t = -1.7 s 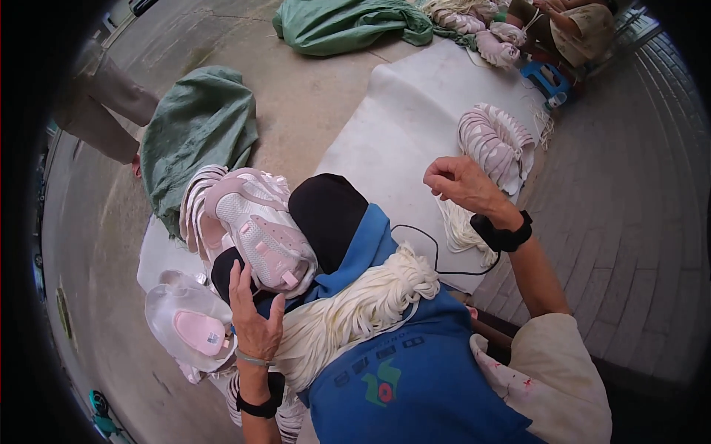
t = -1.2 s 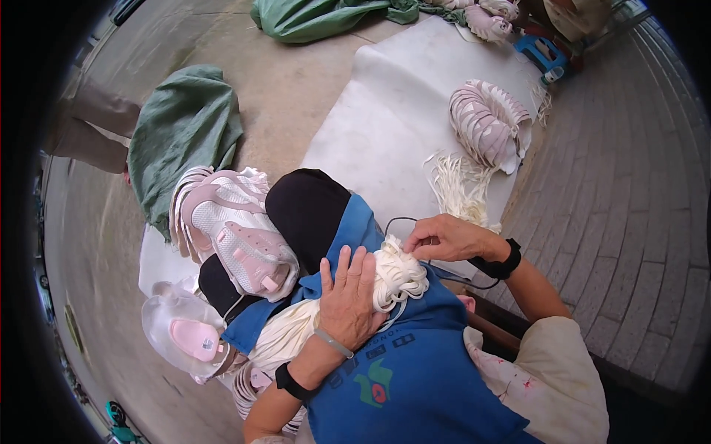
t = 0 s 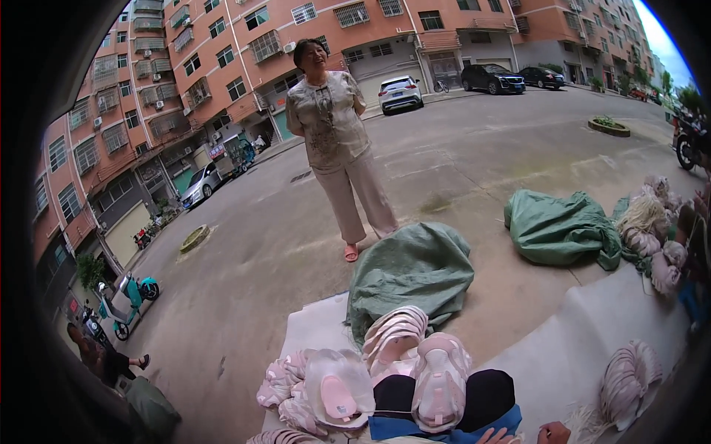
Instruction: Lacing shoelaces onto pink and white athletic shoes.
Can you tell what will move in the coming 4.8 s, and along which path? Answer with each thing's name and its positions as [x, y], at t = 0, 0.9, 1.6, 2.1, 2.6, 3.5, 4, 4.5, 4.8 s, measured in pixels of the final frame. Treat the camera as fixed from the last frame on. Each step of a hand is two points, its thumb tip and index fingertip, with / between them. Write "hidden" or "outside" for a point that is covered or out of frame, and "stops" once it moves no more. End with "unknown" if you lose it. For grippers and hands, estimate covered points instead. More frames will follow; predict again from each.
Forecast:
white flat shoelace: hidden [538, 422] [567, 372] [587, 324] [426, 399] [439, 394] [431, 406] [434, 416] [421, 413]
left hand: outside/[518, 440] outside/[507, 427] outside/[514, 441] [494, 438]/[509, 420] [351, 355]/[361, 353] [439, 398]/[447, 394] [436, 413]/[442, 412] [348, 404]/[364, 409] [295, 397]/[302, 385]

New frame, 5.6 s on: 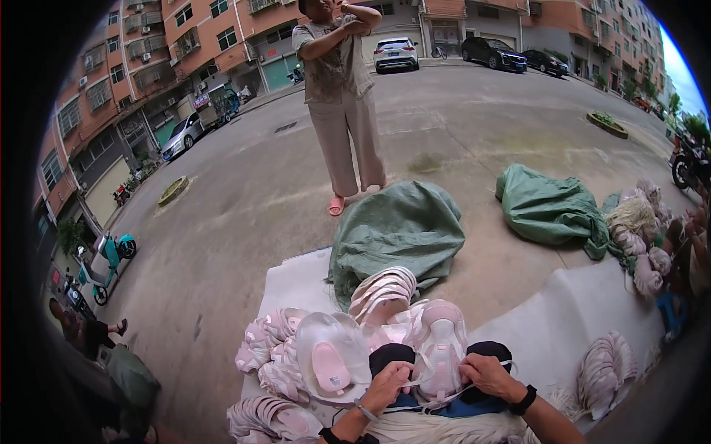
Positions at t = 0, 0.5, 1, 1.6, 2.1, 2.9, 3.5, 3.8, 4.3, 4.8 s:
white flat shoelace: [435, 403] [434, 394] [438, 398] [439, 396] [439, 395] [435, 397] [435, 397] [427, 398] [409, 402] [425, 401]
left hand: [407, 370]/[414, 368] [383, 341]/[391, 340] [438, 347]/[438, 341] [439, 345]/[437, 342] [437, 345]/[437, 340] [431, 345]/[431, 339] [416, 351]/[413, 349] [386, 359]/[390, 358] [374, 401]/[369, 396] [405, 348]/[399, 345]
right hand: [463, 367]/[463, 367] [462, 341]/[463, 339] [455, 348]/[457, 343] [456, 346]/[458, 342] [454, 347]/[456, 343] [449, 347]/[447, 340] [439, 353]/[435, 346] [428, 356]/[428, 354] [422, 388]/[423, 391] [432, 364]/[429, 364]

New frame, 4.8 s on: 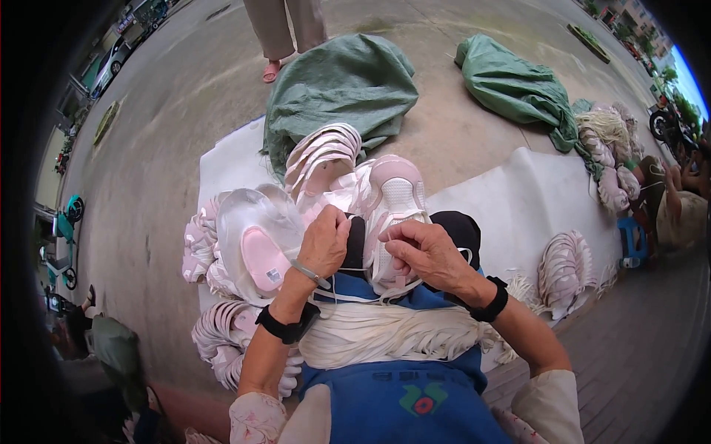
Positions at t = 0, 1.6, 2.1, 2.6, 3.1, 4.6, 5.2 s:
white flat shoelace: [383, 295] [251, 217] [262, 213] [303, 220] [378, 232] [416, 219] [385, 221]
right hand: [389, 246]/[384, 246] [433, 252]/[427, 247] [396, 320]/[406, 311] [419, 269]/[419, 244] [421, 242]/[420, 211] [512, 211]/[506, 199] [398, 241]/[392, 229]

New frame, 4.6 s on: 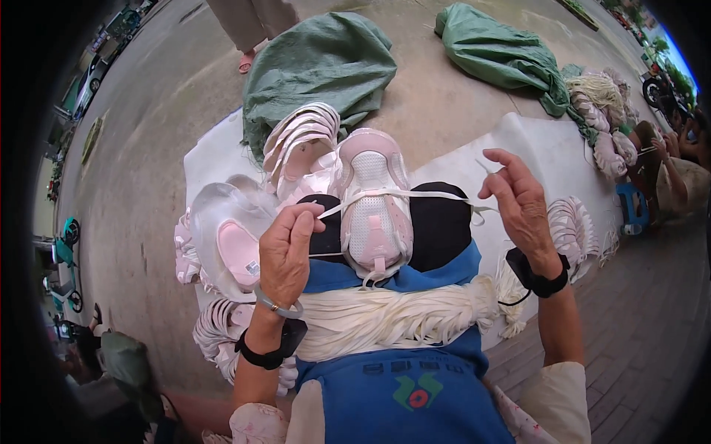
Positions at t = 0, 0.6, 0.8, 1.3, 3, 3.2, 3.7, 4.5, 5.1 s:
white flat shoelace: [389, 193] [360, 198] [355, 193] [376, 195] [378, 197] [379, 197] [384, 195] [372, 180] [353, 189]
pink and white shoe upper: [374, 204] [368, 195] [371, 198] [373, 201] [379, 200] [379, 199] [385, 190] [371, 193] [374, 197]
left hand: [302, 218]/[311, 207] [338, 220]/[340, 222] [339, 202]/[343, 203] [348, 190]/[346, 195] [384, 212]/[357, 183] [385, 208]/[356, 183] [382, 208]/[358, 181] [352, 209]/[343, 186] [358, 215]/[356, 189]
right hand: [499, 175]/[491, 162] [374, 219]/[366, 207] [376, 198]/[373, 188] [411, 196]/[409, 193] [406, 219]/[400, 189] [406, 221]/[401, 190] [408, 223]/[401, 200] [375, 214]/[379, 205] [370, 219]/[377, 207]

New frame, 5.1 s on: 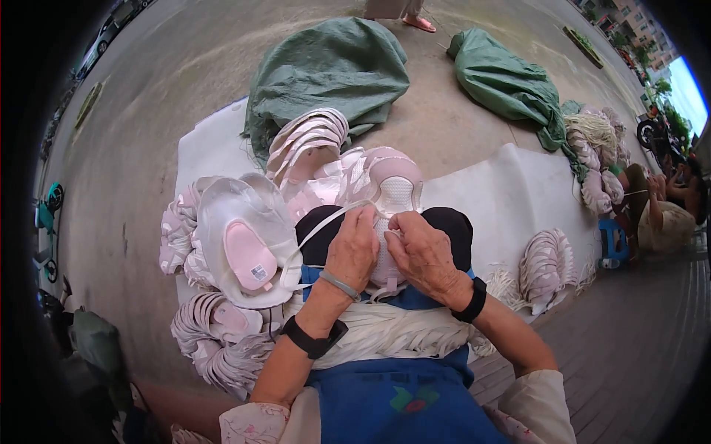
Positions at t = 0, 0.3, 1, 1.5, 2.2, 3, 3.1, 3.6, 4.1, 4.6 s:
white flat shoelace: [372, 208] [376, 219] [371, 213] [392, 218] [486, 284] [413, 259] [414, 255] [402, 246] [393, 268] [393, 265]
left hand: [371, 233]/[373, 207] [363, 229]/[371, 210] [369, 229]/[368, 218] [388, 286]/[380, 241] [420, 251]/[429, 260] [434, 329]/[418, 333] [390, 263]/[382, 262] [371, 214]/[371, 214] [387, 239]/[398, 259] [389, 276]/[380, 277]
right hand: [387, 240]/[395, 229] [384, 229]/[395, 224] [382, 230]/[387, 228] [401, 248]/[410, 245] [661, 359]/[669, 353] [402, 264]/[387, 275] [405, 264]/[390, 274] [398, 267]/[386, 278] [373, 342]/[375, 339] [417, 246]/[424, 239]

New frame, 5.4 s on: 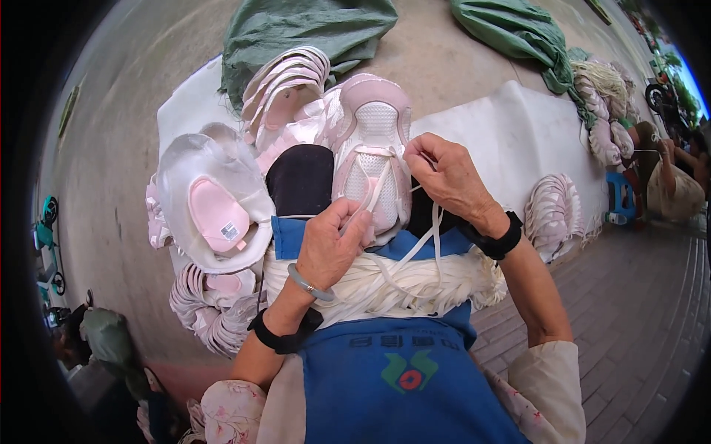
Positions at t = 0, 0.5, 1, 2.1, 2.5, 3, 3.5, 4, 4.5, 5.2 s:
white flat shoelace: [375, 205] [372, 201] [371, 201] [374, 201] [369, 201] [357, 201] [368, 208] [363, 203] [362, 209] [411, 223]
left hand: [367, 215]/[366, 222] [370, 223]/[366, 225] [366, 221]/[365, 228] [365, 228]/[360, 235] [356, 233]/[347, 241] [336, 234]/[323, 242] [335, 263]/[323, 276] [362, 215]/[337, 207] [344, 233]/[326, 239] [237, 168]/[253, 188]
right hand: [409, 158]/[412, 158] [394, 161]/[399, 162] [399, 168]/[408, 166] [403, 154]/[402, 147] [401, 160]/[395, 162] [398, 162]/[396, 166] [396, 158]/[405, 163] [392, 212]/[405, 197] [399, 208]/[414, 183] [567, 172]/[557, 180]

